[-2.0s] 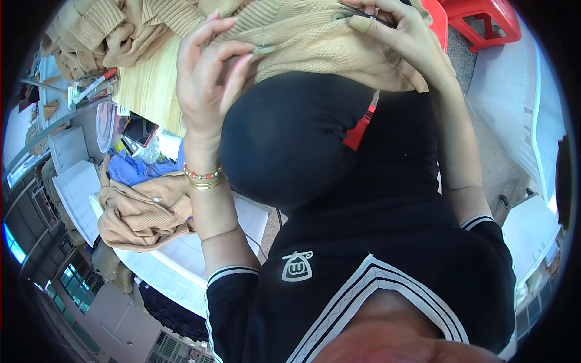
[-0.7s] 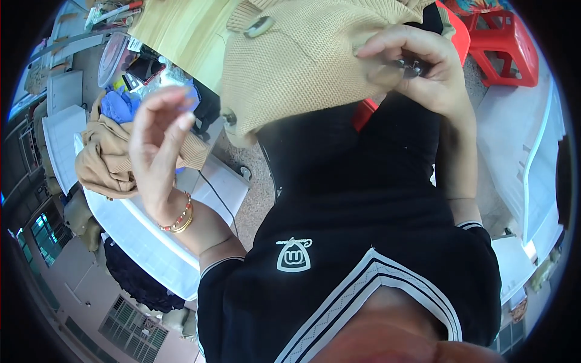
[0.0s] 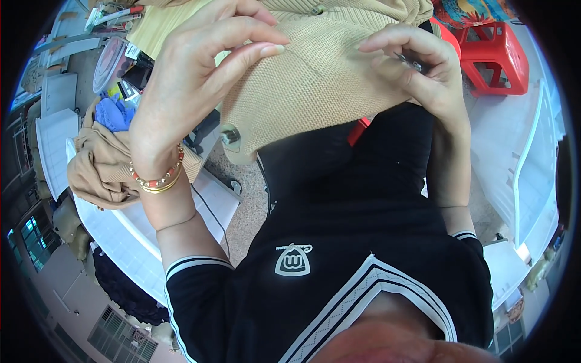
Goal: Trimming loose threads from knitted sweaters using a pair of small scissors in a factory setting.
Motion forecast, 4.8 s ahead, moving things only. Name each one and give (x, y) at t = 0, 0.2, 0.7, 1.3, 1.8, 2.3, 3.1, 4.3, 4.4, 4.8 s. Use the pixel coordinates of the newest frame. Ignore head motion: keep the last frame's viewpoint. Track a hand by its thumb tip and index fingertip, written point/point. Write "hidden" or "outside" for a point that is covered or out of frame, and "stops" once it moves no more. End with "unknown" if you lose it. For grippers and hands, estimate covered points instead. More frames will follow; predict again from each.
tan knitted cardigan with buttons: (313, 82) (317, 84) (304, 83) (299, 86) (295, 89) (296, 87) (313, 76) (320, 80) stops
small thread scissors: (410, 62) (404, 44) (297, 21) (287, 23) (278, 30) (268, 32) outside (370, 20) (372, 16) (402, 23)
left hand: (269, 48)/(285, 35) (269, 40)/(273, 34) (248, 26)/(256, 18) (247, 23)/(253, 15) (243, 25)/(250, 15) (244, 25)/(249, 17) (209, 19)/(216, 11) (310, 27)/(326, 18) (312, 26)/(326, 19) (323, 8)/(341, 12)
right hand: (398, 74)/(368, 49) (386, 55)/(359, 25) (336, 51)/(308, 9) (306, 36)/(277, 3) (305, 27)/(268, 0) (300, 25)/(266, 11) (353, 10)/outside (369, 37)/(368, 12) (373, 31)/(369, 4) (376, 31)/(385, 33)

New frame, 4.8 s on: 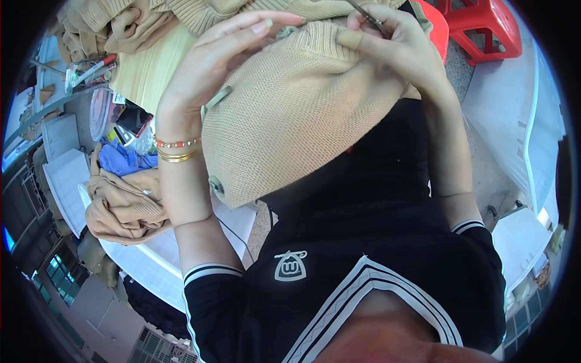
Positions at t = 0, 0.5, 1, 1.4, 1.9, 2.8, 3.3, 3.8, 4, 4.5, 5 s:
small thread scissors: (370, 19) (395, 47) (389, 41) (389, 37) (387, 40) (343, 9) (319, 22) (301, 10) (298, 11) (289, 19) (344, 20)
left hand: (276, 32)/(300, 25) (301, 53)/(317, 36) (285, 19)/(291, 17) (265, 33)/(288, 17) (287, 52)/(308, 45) (268, 30)/(276, 28) (254, 20)/(265, 20) (258, 8)/(271, 7) (260, 9)/(270, 9) (256, 11)/(266, 8) (219, 6)/(240, 12)
right hand: (343, 37)/(354, 36) (371, 69)/(379, 67) (364, 62)/(371, 61) (364, 55)/(372, 55) (364, 59)/(370, 58) (337, 28)/outside (315, 32)/(306, 15) (317, 18)/outside (318, 16)/outside (312, 24)/(289, 4) (331, 38)/(323, 23)

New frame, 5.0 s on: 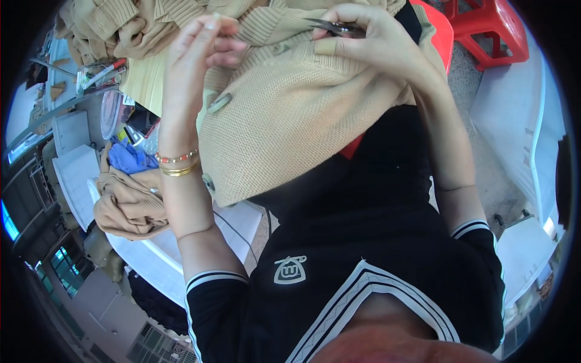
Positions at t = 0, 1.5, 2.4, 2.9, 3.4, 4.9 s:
tan knitted cardigan with buttons: (290, 109) (302, 108) (344, 73) (304, 123) (289, 112) (320, 161)
small thread scissors: (338, 28) (353, 22) (393, 123) (386, 141) (363, 137) hidden
left hand: (216, 19)/(237, 23) (273, 36)/(287, 9) (305, 120)/(343, 105) (294, 163)/(308, 156) (304, 168)/(316, 164) (257, 195)/(244, 200)
right hand: (325, 47)/(317, 32) (323, 38)/(323, 38) (371, 94)/(368, 76) (368, 167)/(361, 108) (360, 157)/(352, 115) (444, 136)/(448, 112)

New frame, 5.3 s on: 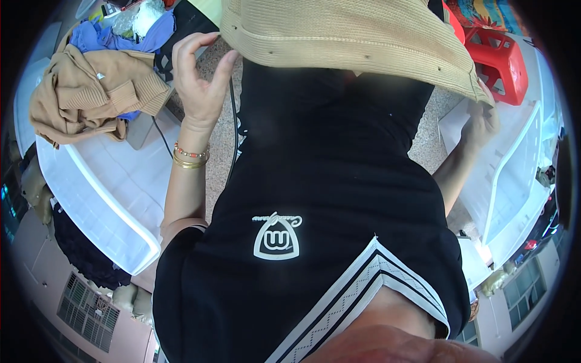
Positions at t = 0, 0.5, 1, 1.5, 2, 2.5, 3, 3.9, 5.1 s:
tan knitted cardigan with buttons: (340, 36) (337, 29) (325, 12) (304, 10) (300, 19) outside (273, 8) (277, 8) outside
small thread scissors: hidden hidden hidden outside outside (309, 16) outside outside hidden
left hand: (236, 53)/(216, 38) (199, 40)/(204, 30) (200, 30)/(217, 26) (218, 13)/(241, 10) (233, 18)/(246, 11) (197, 11)/outside outside outside unknown
right hand: (473, 93)/(479, 80) (462, 83)/(465, 74) (445, 68)/(456, 43) (333, 21)/outside (318, 10)/outside (329, 34)/outside outside outside (408, 24)/(413, 20)

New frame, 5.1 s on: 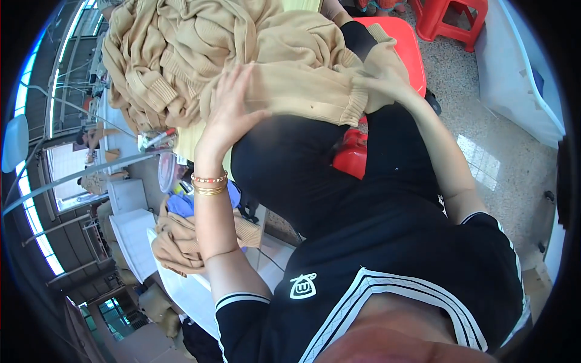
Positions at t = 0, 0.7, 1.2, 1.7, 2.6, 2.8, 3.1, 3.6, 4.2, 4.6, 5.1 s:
tan knitted cardigan with buttons: (304, 91) (379, 68) (396, 113) outside hidden hidden hidden hidden hidden hidden hidden
small thread scissors: hidden hidden (471, 60) (448, 78) (357, 49) (362, 46) (353, 24) (373, 28) (369, 28) (369, 33) (369, 38)
black mesh bag: (230, 214) (230, 214) (230, 214) (230, 214) (230, 214) (230, 214) (230, 214) (230, 214) (230, 214) (229, 198) (232, 208)
left hand: (264, 111)/(252, 63) (348, 80)/(350, 37) (418, 83)/(427, 51) unknown
right hand: (360, 81)/(363, 68) (510, 105)/(482, 87) (464, 53)/(453, 46) (441, 77)/(435, 71) (353, 33)/(345, 34) (358, 32)/(349, 32) (350, 26)/(341, 28) (364, 22)/(351, 24) (359, 27)/(349, 29) (360, 31)/(349, 34) (357, 35)/(347, 37)

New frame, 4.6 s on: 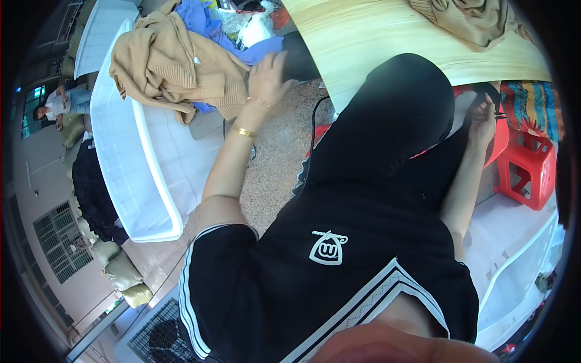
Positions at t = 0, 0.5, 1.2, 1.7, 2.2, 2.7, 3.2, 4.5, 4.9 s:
small thread scissors: (495, 115) (492, 116) (491, 115) (485, 117) (485, 112) (484, 111) (484, 113) (492, 114) (492, 106)
black mesh bag: (298, 56) (292, 71) (230, 29) outside outside (315, 6) (318, 6) (344, 26) (344, 26)
left hand: (289, 78)/(281, 56) (278, 77)/(270, 73) (197, 7)/(189, 13) outside outside/(315, 2) outside outside (203, 69)/(178, 54) (164, 157)/(152, 164)

